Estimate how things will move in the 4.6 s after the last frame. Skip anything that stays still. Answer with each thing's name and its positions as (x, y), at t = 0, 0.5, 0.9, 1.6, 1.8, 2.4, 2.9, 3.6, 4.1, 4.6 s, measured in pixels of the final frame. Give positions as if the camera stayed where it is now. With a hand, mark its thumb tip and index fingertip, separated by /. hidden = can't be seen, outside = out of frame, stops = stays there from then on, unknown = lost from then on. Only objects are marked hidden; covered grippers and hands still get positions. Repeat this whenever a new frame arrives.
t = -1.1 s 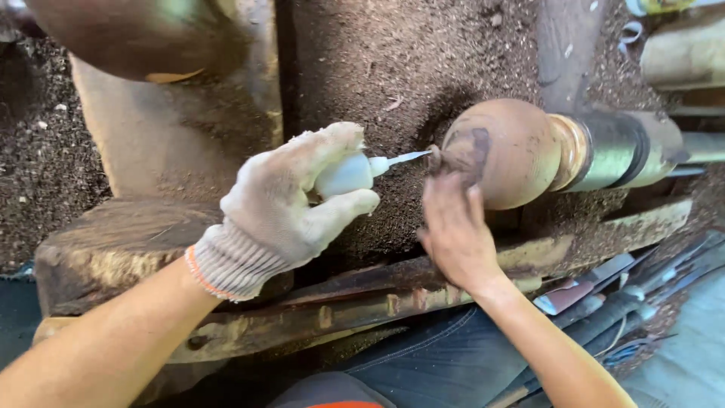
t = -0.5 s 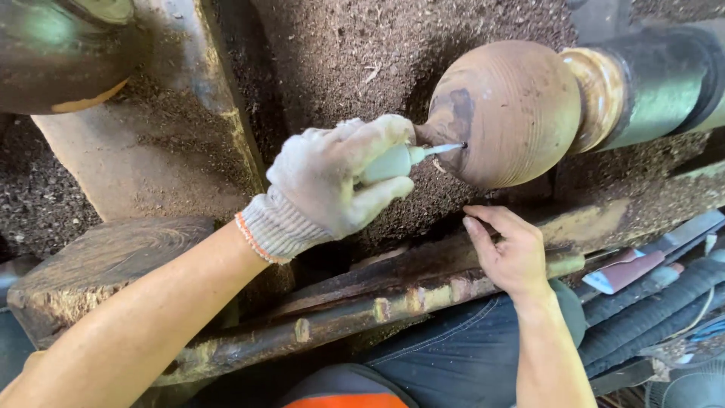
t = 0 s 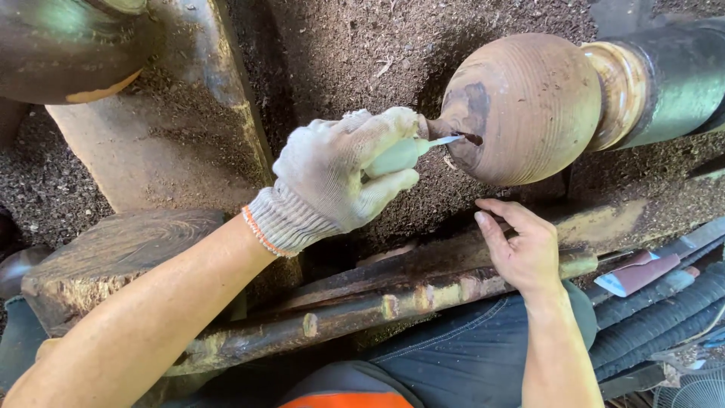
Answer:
small white glue bottle: (394, 156) (387, 166) (380, 167) (365, 170) (374, 174) (370, 183) (331, 163) (367, 168) (390, 165) (388, 162)
round wooden vase: (519, 110) (519, 110) (519, 110) (512, 116) (498, 113) (495, 115) (496, 117) (502, 121) (497, 120) (496, 122)
left hand: (417, 177)/(412, 125) (406, 180)/(403, 129) (403, 182)/(398, 131) (389, 188)/(377, 131) (394, 188)/(385, 134) (388, 192)/(376, 141) (362, 181)/(344, 127) (391, 189)/(379, 133) (412, 183)/(400, 129) (412, 181)/(404, 130)
right hand: (480, 214)/(482, 200) (479, 213)/(481, 196) (510, 203)/(511, 194) (495, 28)/(504, 37) (510, 47)/(516, 29) (478, 20)/(477, 38) (542, 120)/(561, 79) (528, 53)/(525, 42) (504, 36)/(509, 51) (514, 51)/(516, 60)

